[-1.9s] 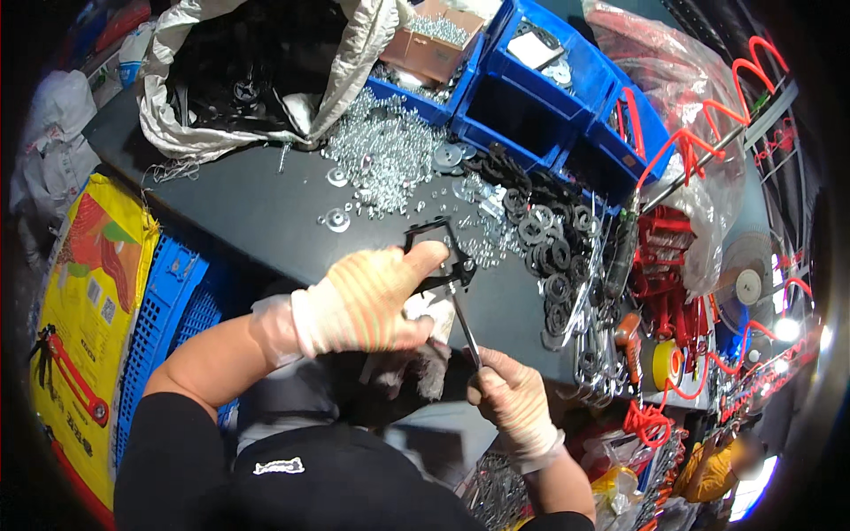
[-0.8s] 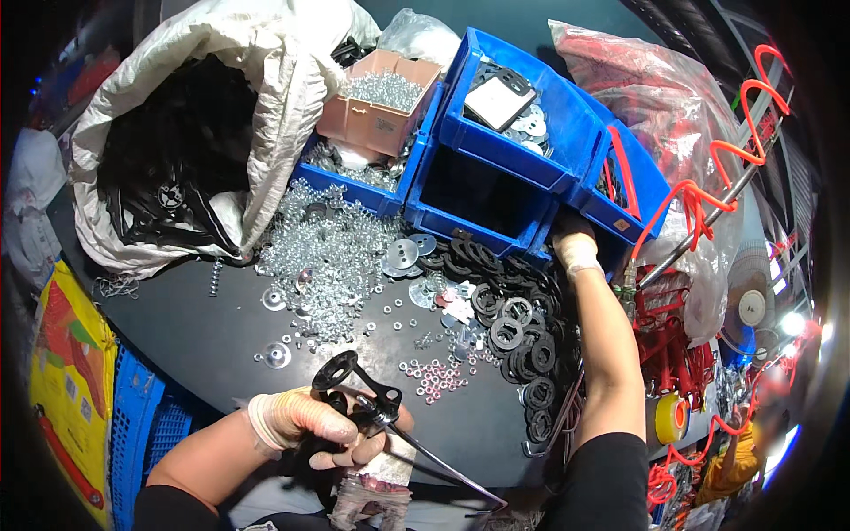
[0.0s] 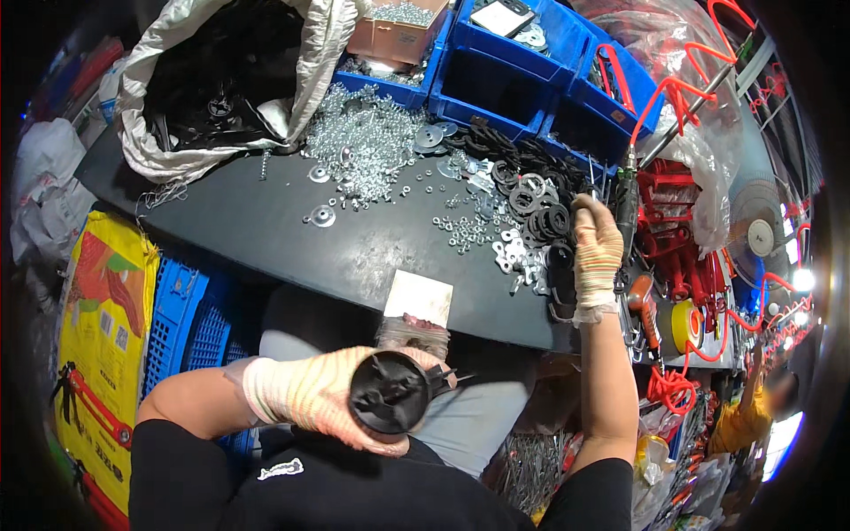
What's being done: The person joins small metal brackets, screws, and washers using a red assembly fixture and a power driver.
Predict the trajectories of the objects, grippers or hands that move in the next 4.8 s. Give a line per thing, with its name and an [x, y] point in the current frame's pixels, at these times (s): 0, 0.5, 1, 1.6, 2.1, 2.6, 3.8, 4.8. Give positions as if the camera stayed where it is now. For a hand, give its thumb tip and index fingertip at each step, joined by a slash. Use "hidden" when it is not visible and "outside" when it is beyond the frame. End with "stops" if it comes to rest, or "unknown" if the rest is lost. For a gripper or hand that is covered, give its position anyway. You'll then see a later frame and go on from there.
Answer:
black caulking gun handle: [389, 394] [401, 387] [444, 411] [360, 431] [406, 369] [401, 394] stops
left hand: [398, 449]/[453, 375] [417, 364]/[463, 360] [449, 395]/[479, 358] [399, 417]/[379, 437] [381, 356]/[393, 337] [341, 181]/[345, 168] [424, 392]/[438, 355] [438, 330]/[432, 281]
right hand: [575, 216]/[572, 204] [504, 249]/[496, 242] [481, 371]/[492, 360] [394, 438]/[394, 420] [391, 490]/[386, 473] [506, 206]/[509, 193] [647, 240]/[652, 229] [467, 138]/[471, 128]

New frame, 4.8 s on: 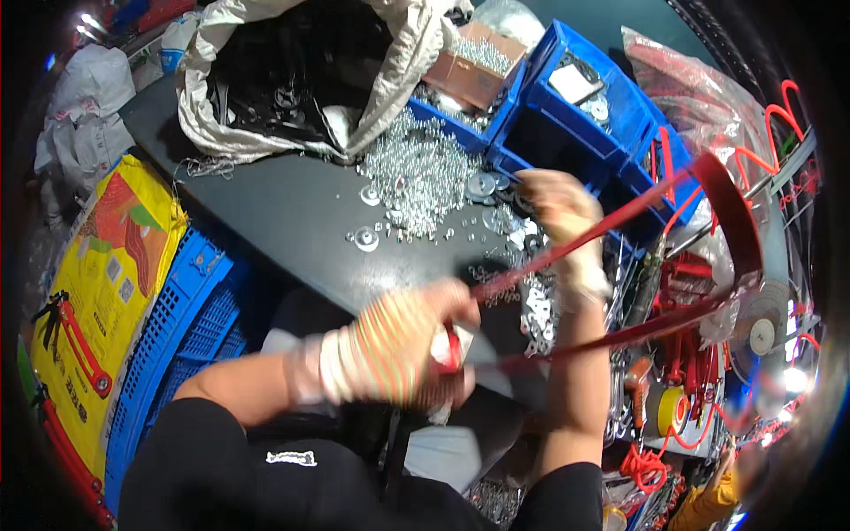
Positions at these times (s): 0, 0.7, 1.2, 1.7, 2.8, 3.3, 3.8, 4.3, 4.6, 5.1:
red caulking gun frame: [624, 272] [596, 382] [582, 413] [582, 400] [582, 400] [582, 400] [596, 413] [585, 403] [570, 387] [570, 387]
orange pneumatic driver: [639, 385] [639, 385] [651, 394] [667, 405] [582, 427] [573, 447] [559, 436] [578, 427] [608, 379] [574, 398]
left hand: [468, 373]/[476, 330] [438, 416]/[462, 363] [417, 414]/[451, 350] [409, 235]/[409, 229] [478, 309]/[478, 322] [505, 314]/[492, 338] [430, 429]/[435, 400] [437, 419]/[440, 398] [410, 239]/[408, 226] [447, 294]/[470, 297]
right hand: [533, 202]/[537, 193] [459, 376]/[453, 392] [643, 365]/[641, 367] [664, 413]/[659, 419] [563, 435]/[523, 424] [516, 466]/[508, 431] [545, 462]/[541, 444] [383, 357]/[399, 359] [614, 418]/[594, 410] [540, 427]/[511, 414]

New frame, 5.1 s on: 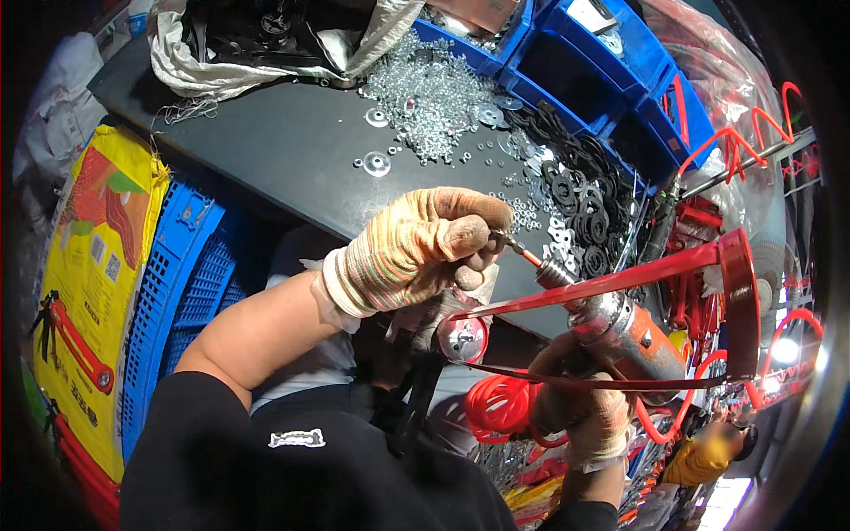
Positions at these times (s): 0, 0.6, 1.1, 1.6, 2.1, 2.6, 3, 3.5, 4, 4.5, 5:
black caulking gun handle: [425, 382] [425, 382] [425, 382] [425, 382] [425, 382] [425, 382] [425, 382] [425, 382] [425, 382] [425, 382] [374, 365]
red caulking gun frame: [618, 321] [618, 321] [623, 349] [646, 356] [626, 337] [607, 344] [606, 348] [606, 348] [606, 348] [626, 354] [621, 337]
orange pneumatic driver: [624, 339] [610, 399] [598, 371] [652, 364] [614, 358] [603, 323] [629, 307] [613, 342] [620, 369] [618, 384] [665, 324]
round metal plate with holes: [462, 337] [462, 337] [467, 351] [465, 349] [463, 348] [452, 339] [454, 340] [454, 340] [454, 340] [468, 352] [448, 348]
left hand: [481, 223]/[502, 226] [540, 236]/[545, 248] [479, 372]/[489, 307] [487, 375]/[498, 313] [477, 377]/[490, 304] [434, 372]/[471, 271] [490, 237]/[510, 243] [467, 232]/[491, 228] [499, 253]/[510, 258] [474, 368]/[491, 306] [454, 386]/[489, 334]
right hand: [591, 372]/[547, 356] [595, 374]/[560, 380] [566, 428]/[563, 403] [666, 443]/[660, 421] [585, 395]/[592, 378] [593, 364]/[571, 330] [598, 356]/[575, 316] [572, 393]/[554, 348] [572, 427]/[560, 396] [603, 427]/[612, 392] [647, 384]/[661, 346]

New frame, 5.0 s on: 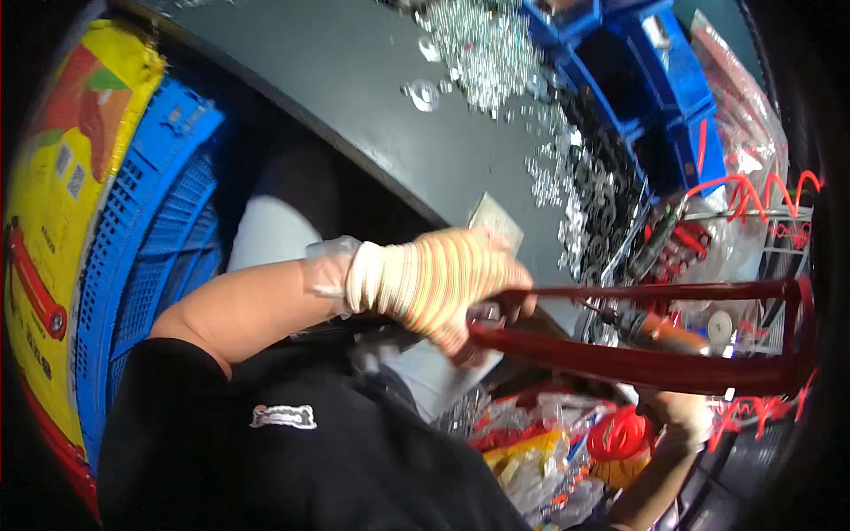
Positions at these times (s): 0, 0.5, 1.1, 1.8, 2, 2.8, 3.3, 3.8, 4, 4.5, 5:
black caulking gun handle: [451, 344] [441, 321] [522, 284] [633, 414] [704, 490] hidden hidden hidden hidden hidden hidden
hooked metal rod: hidden [480, 347] [535, 298] [588, 220] [703, 246] hidden hidden hidden hidden hidden hidden
red caulking gun frame: [644, 335] hidden [551, 96] [699, 159] hidden [526, 342] [528, 346] [533, 337] [535, 322] [545, 321] [541, 349]
orange pneumatic driver: [657, 332] [642, 316] stops
black pneumatic screwdriver: [655, 246] [655, 246] [655, 246] [655, 246] [655, 246] [647, 207] [646, 194] [709, 357] [699, 350] [700, 341] [691, 320]
round metal plate with holes: [486, 315] [515, 274] [543, 231] [603, 329] [642, 424] hidden hidden hidden hidden hidden hidden
left hand: [484, 356]/[529, 306] [332, 195]/[477, 16] [486, 50]/[475, 40] unknown
right hand: [632, 382]/[649, 351] [501, 396]/[498, 374] [539, 335]/[518, 341] [545, 346]/[542, 341] [597, 278]/[607, 260] [624, 181]/[629, 178] [609, 170]/[628, 168] [738, 392]/[742, 291] [718, 386]/[710, 299] [728, 368]/[709, 288] [723, 341]/[700, 275]

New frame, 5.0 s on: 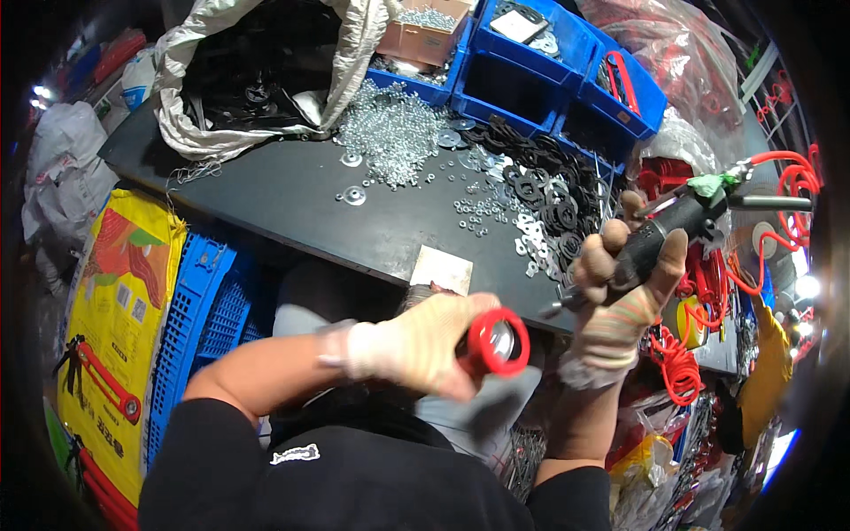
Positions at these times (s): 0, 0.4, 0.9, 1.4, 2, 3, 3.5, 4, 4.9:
black caulking gun handle: hidden hidden [74, 408] [71, 386] stops
red caulking gun frame: [485, 342] [121, 279] [102, 390] [99, 374] stops
black pneumatic screwdriver: [651, 246] [627, 226] stops
black caulking gun handle: hidden hidden hidden hidden [311, 178] [445, 162] [457, 174] [400, 159] [442, 169]
flat metal release lever: hidden hidden hidden hidden hidden hidden hidden [489, 164] [467, 212]
left hand: [474, 386]/[491, 340] [137, 295]/[139, 276] [110, 365]/[108, 342] [261, 137]/[261, 122] [302, 222]/[311, 200] [463, 206]/[457, 161] [464, 194]/[468, 184] [423, 190]/[417, 177] [449, 194]/[451, 186]
right hand: [690, 239]/[631, 200] [553, 224]/[562, 198] [451, 218]/[465, 206] [503, 258]/[507, 246] [452, 196]/[451, 181] [472, 204]/[474, 197] [474, 189]/[476, 190] [482, 178]/[484, 177] [476, 190]/[470, 161]

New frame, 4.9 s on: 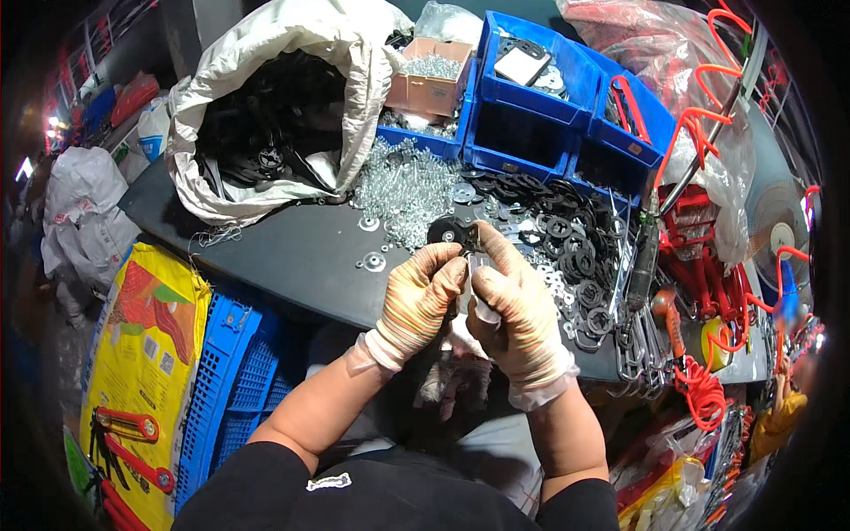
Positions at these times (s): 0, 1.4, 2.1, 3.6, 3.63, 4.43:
black caulking gun handle: [454, 239] [469, 261] [458, 267] [412, 451] [411, 451] [450, 404]
hooked metal rod: hidden [541, 318] [515, 346] hidden hidden hidden
left hand: [462, 266]/[465, 254] [489, 319]/[490, 270] [459, 332]/[464, 284] [446, 442]/[427, 461] [443, 437]/[426, 456] [420, 223]/[418, 212]
right hand: [487, 268]/[482, 229] [587, 377]/[578, 335] [541, 390]/[534, 367] [435, 463]/[436, 439] [433, 460]/[433, 437] [510, 309]/[504, 300]

